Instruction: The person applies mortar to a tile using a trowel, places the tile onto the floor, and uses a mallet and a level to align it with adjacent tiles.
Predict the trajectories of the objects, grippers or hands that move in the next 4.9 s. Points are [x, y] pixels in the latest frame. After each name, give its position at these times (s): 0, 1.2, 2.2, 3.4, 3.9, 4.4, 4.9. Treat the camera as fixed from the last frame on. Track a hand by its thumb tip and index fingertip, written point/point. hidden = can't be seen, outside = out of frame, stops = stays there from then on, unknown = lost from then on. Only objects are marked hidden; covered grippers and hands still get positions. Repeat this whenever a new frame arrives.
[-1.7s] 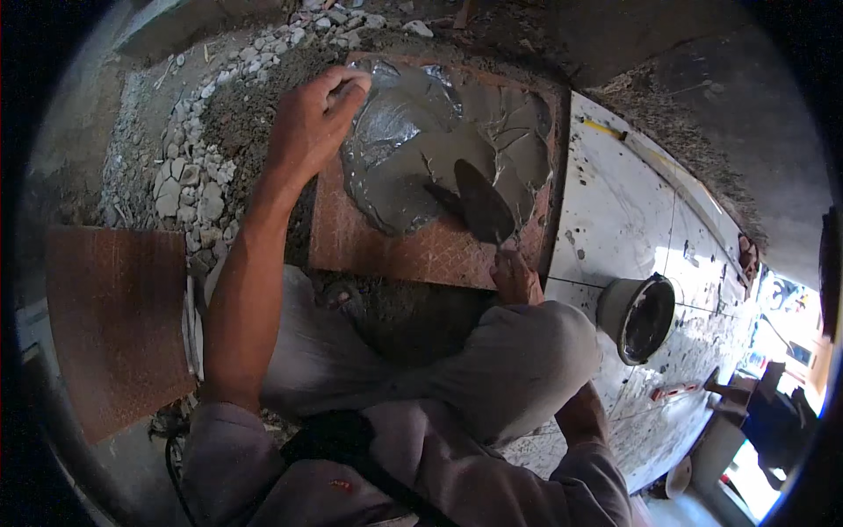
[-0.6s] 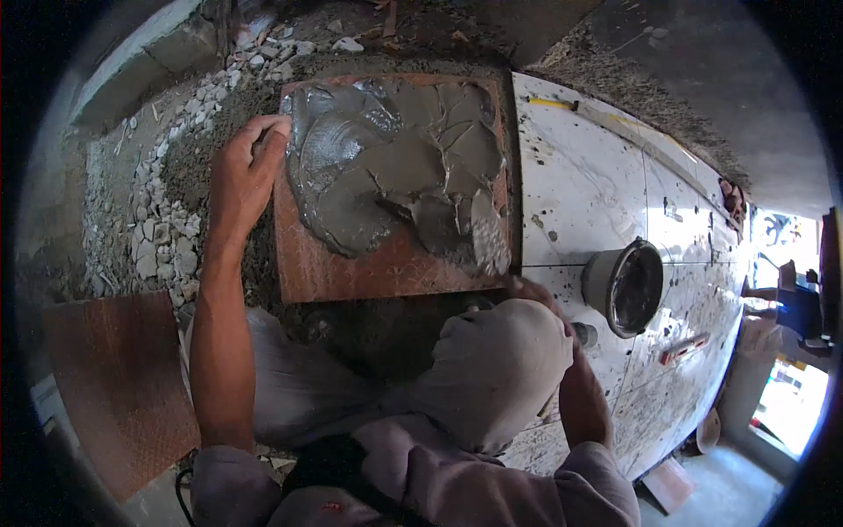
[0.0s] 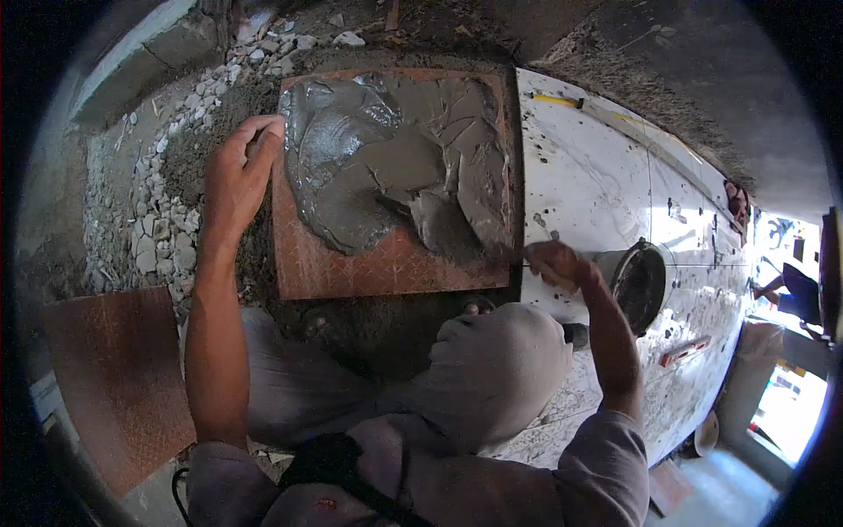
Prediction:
large white marble-pattern tile with terracotta back: [393, 178] [371, 188] [363, 194] [348, 197] [328, 205] [311, 210] [293, 208]
trowel with wooden handle: [507, 253] [457, 251] [462, 280] [459, 230] [436, 231] [389, 233] [367, 212]
left hand: [276, 129]/[278, 119] [284, 128]/[289, 115] [282, 126]/[286, 115] [258, 133]/[260, 120] [244, 132]/[248, 126] [235, 134]/[241, 132] [228, 142]/[231, 131]
right hand: [534, 263]/[531, 266] [476, 265]/[470, 251] [498, 298]/[491, 278] [473, 258]/[469, 249] [459, 236]/[457, 223] [402, 232]/[410, 235] [390, 216]/[385, 201]

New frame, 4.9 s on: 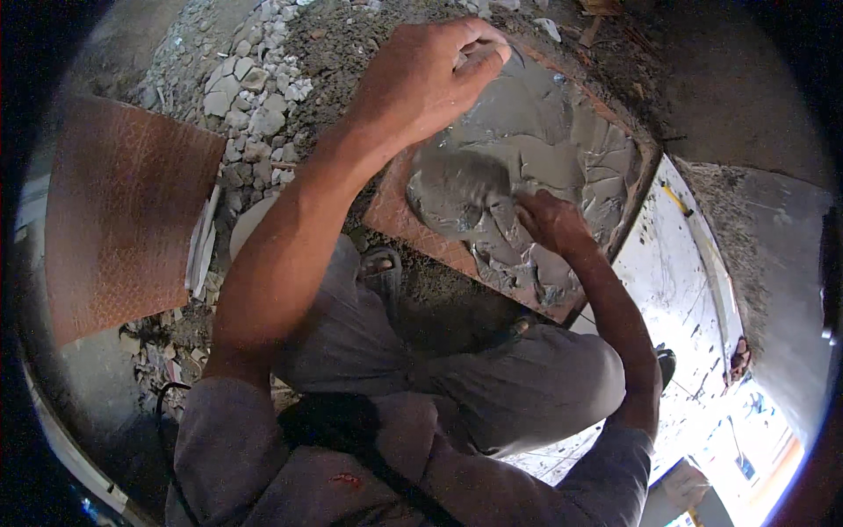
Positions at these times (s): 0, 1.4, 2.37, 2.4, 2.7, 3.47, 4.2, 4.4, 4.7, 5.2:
large white marble-pattern tile with terracotta back: [516, 174] [525, 177] [578, 174] [574, 172] [575, 173] [557, 193] [500, 164] [525, 168] [522, 173] [585, 177]
trowel with wooden handle: [498, 195] [529, 262] [514, 166] [500, 155] [547, 157] [574, 192] [627, 411] stops
left hand: [500, 60]/[494, 49] [506, 54]/[493, 47] [513, 72]/[509, 62] [514, 72]/[510, 63] [489, 60]/[487, 54] [473, 119]/[463, 108] [353, 181]/[343, 184] [339, 174]/[341, 178] [357, 175]/[346, 168] [389, 119]/[389, 120]
right hand: [520, 213]/[519, 196] [546, 287]/[549, 274] [518, 200]/[521, 197] [509, 187]/[511, 186] [556, 192]/[556, 184] [557, 229]/[578, 220] [615, 387]/[623, 374] [565, 316]/[570, 307] [568, 313]/[563, 307] [681, 343]/[684, 329]

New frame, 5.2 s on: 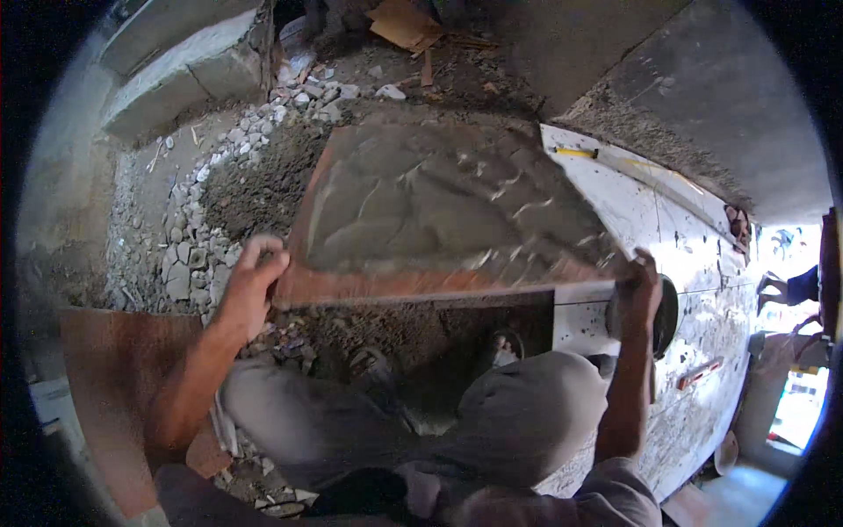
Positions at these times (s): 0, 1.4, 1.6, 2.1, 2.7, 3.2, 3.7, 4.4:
large white marble-pattern tile with terracotta back: [441, 204] [426, 48] [446, 67] [438, 184] [438, 198] [405, 190] [416, 176] [442, 190]
left hand: [281, 257]/[284, 256] [263, 93]/[258, 94] [262, 71]/[263, 80] [313, 160]/[305, 168] [310, 180]/[304, 189] [273, 197]/[275, 205] [274, 162]/[274, 168] [429, 89]/[418, 88]
right hand: [640, 261]/[635, 248] [592, 109]/[578, 111] [621, 94]/[603, 97] [553, 176]/[551, 179] [542, 205]/[543, 198] [531, 202]/[530, 166] [519, 203]/[526, 182] [472, 312]/[470, 316]

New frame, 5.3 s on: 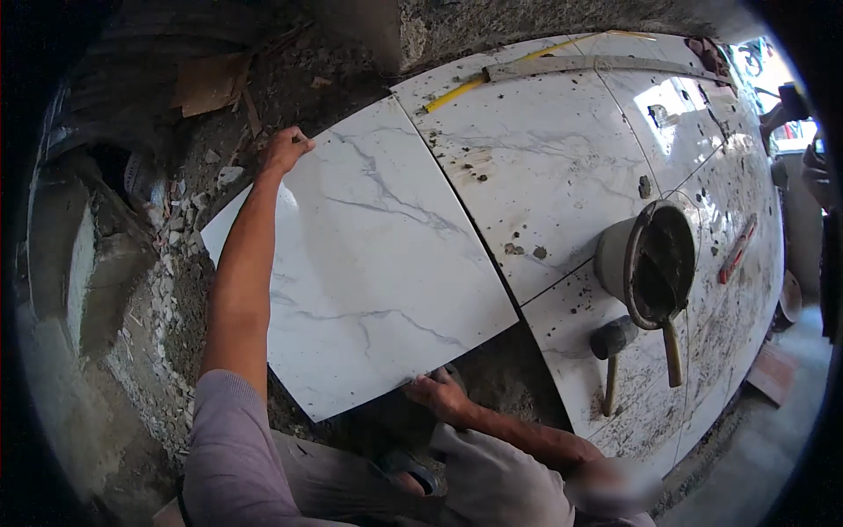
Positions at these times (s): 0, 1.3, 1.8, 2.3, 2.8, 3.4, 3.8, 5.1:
rubber mallet with wooden handle: [613, 343] [613, 343] [613, 343] [613, 343] [613, 343] [613, 343] [614, 333] [506, 183]
left hand: [313, 144]/[303, 144] [321, 139]/[310, 137] [361, 274]/[340, 215] [362, 276]/[340, 216] [361, 276]/[340, 216] [352, 267]/[337, 210] [356, 262]/[341, 204] [387, 280]/[369, 223]
right hand: [420, 377]/[418, 367] [431, 362]/[423, 368] [396, 192]/[404, 151] [396, 194]/[406, 152] [396, 195]/[406, 154] [443, 310]/[450, 293] [590, 402]/[606, 389] [468, 221]/[470, 198]

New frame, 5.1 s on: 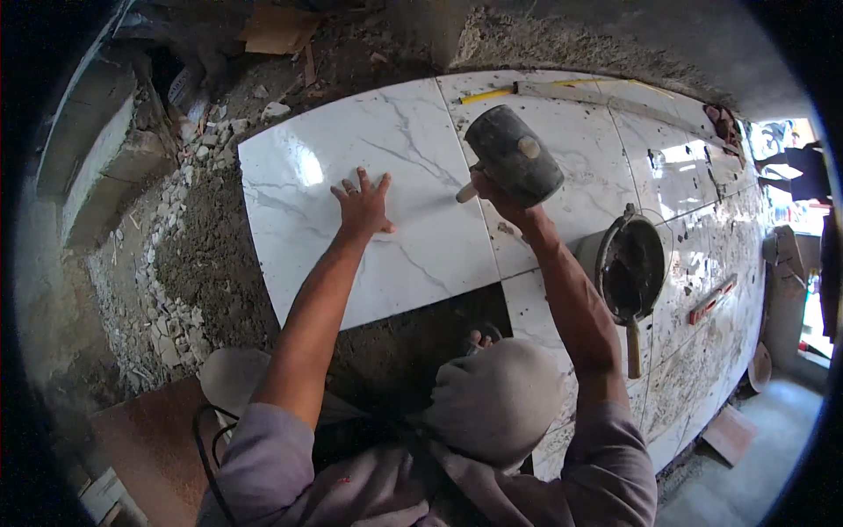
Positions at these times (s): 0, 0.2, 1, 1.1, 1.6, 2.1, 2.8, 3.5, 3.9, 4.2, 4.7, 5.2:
rubber mallet with wooden handle: [511, 158] [528, 115] [456, 33] [450, 29] [466, 67] [472, 107] [504, 195] [532, 214] [547, 217] [540, 206] [546, 205] [566, 226]
right hand: [475, 177]/[481, 160] [465, 117]/[472, 102] [426, 54]/[428, 47] [415, 60]/[417, 56] [431, 94]/[436, 97] [441, 132]/[445, 131] [470, 209]/[473, 196] [493, 224]/[497, 217] [496, 216]/[494, 213] [496, 211]/[495, 200] [496, 203]/[496, 194] [502, 210]/[501, 207]

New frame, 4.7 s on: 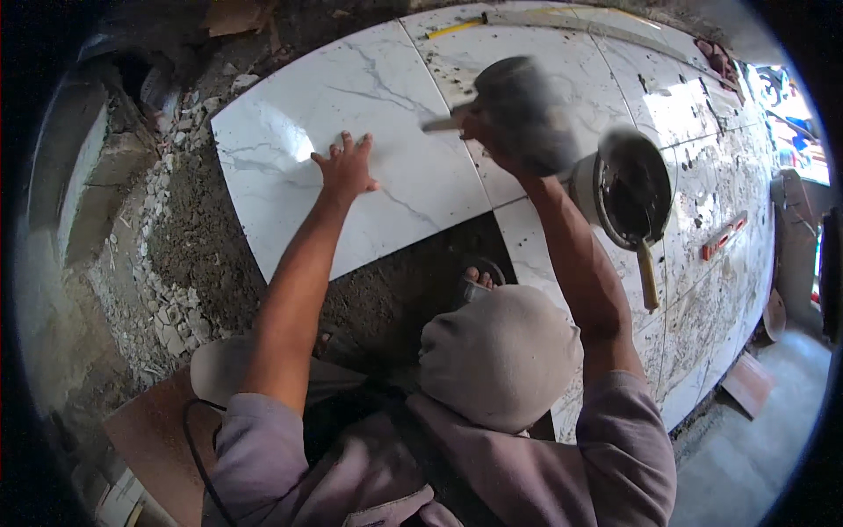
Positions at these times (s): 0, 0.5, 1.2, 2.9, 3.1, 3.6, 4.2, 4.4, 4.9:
rubber mallet with wooden handle: [522, 117] [549, 137] [517, 160] [612, 302] stops
red spirit level: [724, 236] [724, 236] [724, 236] [724, 236] [724, 236] [725, 232] [728, 234] [724, 232] [709, 251]
left hand: [372, 187]/[367, 136] [373, 189]/[365, 137] [379, 191]/[373, 140] [511, 142]/[532, 115] [551, 134]/[569, 114] [557, 146]/[564, 115] [544, 135]/[567, 123] [543, 134]/[567, 119] [556, 143]/[572, 127]
right hand: [465, 120]/[466, 112] [474, 128]/[474, 127] [468, 171]/[465, 169] [598, 326]/[602, 319] [664, 289]/[668, 285] [693, 255]/[703, 255] [693, 260]/[703, 261] [693, 252]/[698, 254] [678, 263]/[691, 281]

